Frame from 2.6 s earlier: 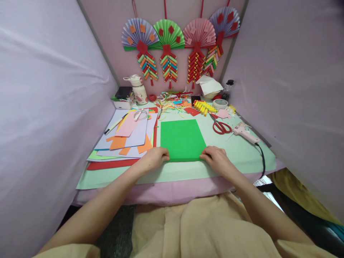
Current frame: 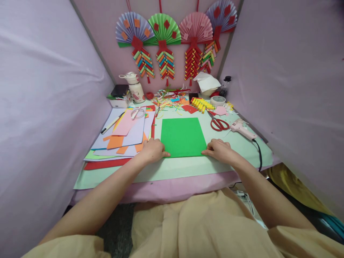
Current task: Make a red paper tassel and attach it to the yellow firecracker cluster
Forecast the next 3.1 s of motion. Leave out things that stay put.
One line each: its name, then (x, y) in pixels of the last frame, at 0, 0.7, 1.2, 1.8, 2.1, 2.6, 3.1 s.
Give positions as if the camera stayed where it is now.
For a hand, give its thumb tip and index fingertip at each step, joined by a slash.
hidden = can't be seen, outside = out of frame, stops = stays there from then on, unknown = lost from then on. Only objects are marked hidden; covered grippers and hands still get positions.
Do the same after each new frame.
left hand: (170, 153)/(162, 154) (169, 154)/(161, 154) (174, 162)/(181, 154) (179, 167)/(184, 154) (183, 168)/(185, 155) (174, 168)/(174, 156) (171, 170)/(170, 157)
right hand: (203, 152)/(210, 155) (203, 152)/(210, 155) (200, 161)/(190, 154) (194, 166)/(189, 154) (190, 167)/(185, 155) (197, 167)/(194, 155) (202, 167)/(199, 155)

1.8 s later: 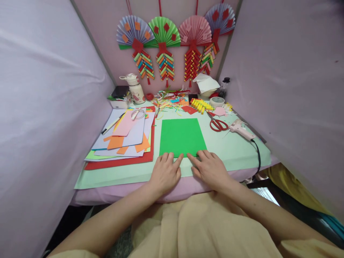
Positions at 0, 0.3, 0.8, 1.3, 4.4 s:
left hand: (179, 167)/(183, 155) (182, 168)/(185, 155) (174, 169)/(174, 156) (170, 170)/(169, 157) (117, 107)/(138, 117)
right hand: (194, 166)/(188, 155) (189, 168)/(184, 156) (196, 167)/(193, 155) (201, 167)/(199, 155) (204, 167)/(201, 156)

